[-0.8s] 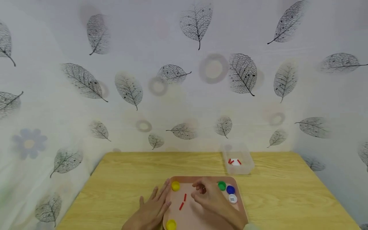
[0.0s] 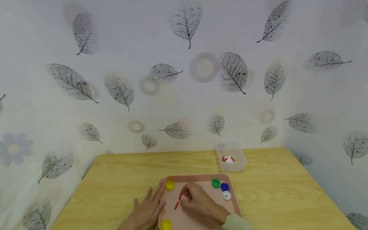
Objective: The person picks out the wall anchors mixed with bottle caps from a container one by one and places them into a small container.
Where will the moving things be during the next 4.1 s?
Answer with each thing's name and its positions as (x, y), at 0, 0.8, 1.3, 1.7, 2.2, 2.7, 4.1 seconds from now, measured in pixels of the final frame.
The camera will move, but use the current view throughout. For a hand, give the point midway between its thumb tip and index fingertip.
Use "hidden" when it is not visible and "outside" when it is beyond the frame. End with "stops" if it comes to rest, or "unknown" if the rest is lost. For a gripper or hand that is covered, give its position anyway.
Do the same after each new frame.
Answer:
red plastic wall anchor: (180, 197) (181, 196) (181, 197) (182, 192) (189, 186) (193, 183) (217, 161)
right hand: (181, 198) (179, 198) (180, 200) (181, 195) (188, 189) (193, 186) (217, 164)

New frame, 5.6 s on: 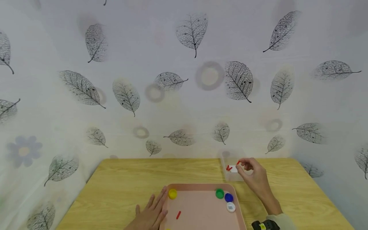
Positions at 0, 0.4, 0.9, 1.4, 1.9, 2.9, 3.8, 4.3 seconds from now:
red plastic wall anchor: (238, 162) (239, 163) (238, 163) (229, 170) stops
right hand: (239, 165) (239, 166) (239, 165) (239, 165) (241, 163) (232, 168) (207, 189) (194, 200)

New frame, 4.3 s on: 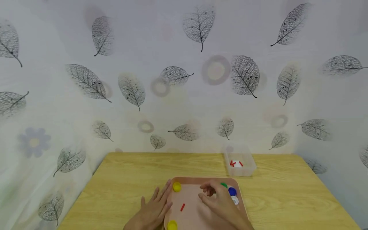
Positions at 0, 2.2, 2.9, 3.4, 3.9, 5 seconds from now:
red plastic wall anchor: (182, 207) (182, 208) (185, 200) (190, 193) (197, 186) (213, 172)
right hand: (199, 192) (183, 209) (188, 203) (193, 196) (200, 190) (217, 176)

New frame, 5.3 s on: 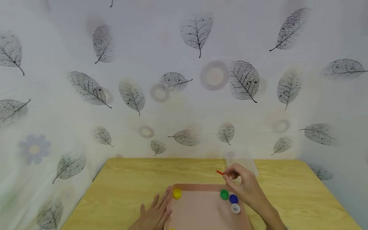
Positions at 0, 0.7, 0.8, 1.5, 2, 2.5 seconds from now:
red plastic wall anchor: (220, 172) (227, 168) (229, 168) (240, 165) (242, 164) hidden
right hand: (223, 177) (231, 172) (232, 172) (243, 169) (245, 168) unknown

